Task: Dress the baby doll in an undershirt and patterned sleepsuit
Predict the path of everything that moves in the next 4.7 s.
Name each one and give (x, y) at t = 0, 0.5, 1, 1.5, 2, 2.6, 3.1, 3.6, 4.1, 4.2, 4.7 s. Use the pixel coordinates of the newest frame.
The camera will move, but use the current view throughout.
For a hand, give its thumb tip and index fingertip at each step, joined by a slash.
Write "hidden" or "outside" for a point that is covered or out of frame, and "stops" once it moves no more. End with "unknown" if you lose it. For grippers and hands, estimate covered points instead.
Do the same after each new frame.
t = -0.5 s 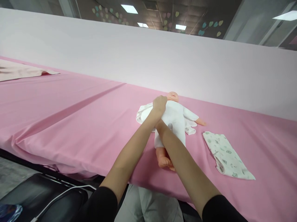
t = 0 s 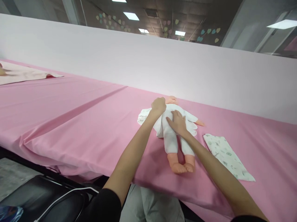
baby doll: (174, 125) (175, 124) (176, 123) (171, 126) (168, 129) (164, 128) (165, 130) (164, 129) (164, 135) (164, 134) (162, 132)
white patterned baby shirt: (153, 114) (154, 113) (155, 113) (157, 113) (160, 114) (160, 114) (159, 115) (156, 115) (158, 119) stops
right hand: (167, 118)/(170, 112) (177, 122)/(180, 118) (179, 121)/(179, 117) (174, 122)/(176, 117) (176, 122)/(175, 117) (171, 124)/(174, 117) (175, 123)/(174, 121) (176, 115)/(178, 113) (191, 116)/(192, 114) (194, 112)/(195, 111) (198, 108)/(196, 102)

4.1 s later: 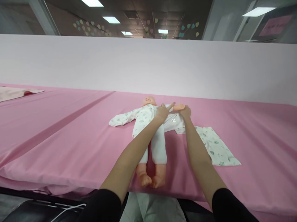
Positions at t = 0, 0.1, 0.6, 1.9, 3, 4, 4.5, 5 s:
baby doll: (154, 134) (154, 134) (152, 132) (150, 132) (152, 131) (154, 130) (154, 124) (155, 127)
white patterned baby shirt: (148, 119) (148, 119) (146, 119) (147, 120) (149, 119) (152, 119) (153, 115) (152, 113)
left hand: (165, 109)/(172, 101) (165, 110)/(172, 103) (163, 111)/(169, 104) (165, 112)/(166, 111) (147, 109)/(139, 107) (151, 110)/(143, 105) (152, 109)/(148, 105) (156, 125)/(148, 112)
right hand: (179, 111)/(180, 109) (180, 107)/(181, 106) (182, 102)/(180, 97) (166, 107)/(162, 101) (155, 107)/(150, 101) (163, 113)/(162, 114) (160, 106)/(164, 107) (157, 112)/(158, 113)

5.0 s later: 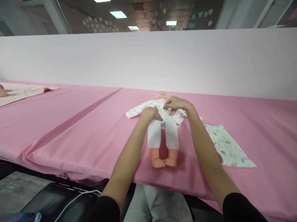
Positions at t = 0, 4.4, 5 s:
white patterned baby shirt: (160, 110) (138, 108) (138, 108)
white patterned baby pants: (227, 147) (215, 162) (163, 120)
left hand: (163, 122)/(156, 109) (213, 82)/(216, 97) (161, 86)/(160, 91)
right hand: (166, 109)/(166, 110) (237, 119)/(222, 131) (156, 103)/(158, 96)

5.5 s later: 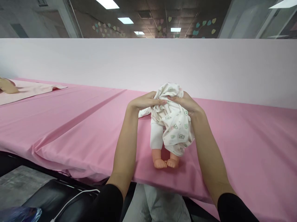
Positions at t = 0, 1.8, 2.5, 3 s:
white patterned baby shirt: (145, 112) (145, 112) (155, 111) (151, 112)
white patterned baby pants: (174, 120) (176, 121) (194, 121) (195, 120)
right hand: (167, 99)/(164, 94) (180, 83)/(176, 94) (208, 78)/(211, 85) (209, 76)/(214, 84)

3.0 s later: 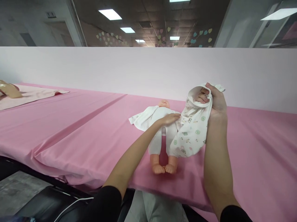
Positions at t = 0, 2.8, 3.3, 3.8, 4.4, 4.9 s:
white patterned baby shirt: (151, 117) (164, 116) stops
white patterned baby pants: (194, 125) (157, 132) (159, 132) (160, 134) (164, 135) (164, 135)
left hand: (178, 119)/(181, 119) (164, 110)/(167, 96) unknown
right hand: (205, 83)/(210, 90) (148, 112)/(156, 96) (149, 119)/(150, 112) (151, 141)/(145, 132) (161, 117)/(160, 114) (159, 119)/(163, 119)

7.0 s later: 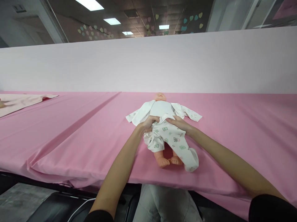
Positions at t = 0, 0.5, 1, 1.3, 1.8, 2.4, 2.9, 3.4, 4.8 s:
right hand: (165, 119)/(165, 122) (166, 126)/(165, 124) (170, 115)/(165, 120) (171, 120)/(165, 120) (168, 129)/(163, 122) (174, 128)/(165, 119) (165, 128)/(161, 122) (170, 129)/(164, 123) (169, 127)/(167, 121)

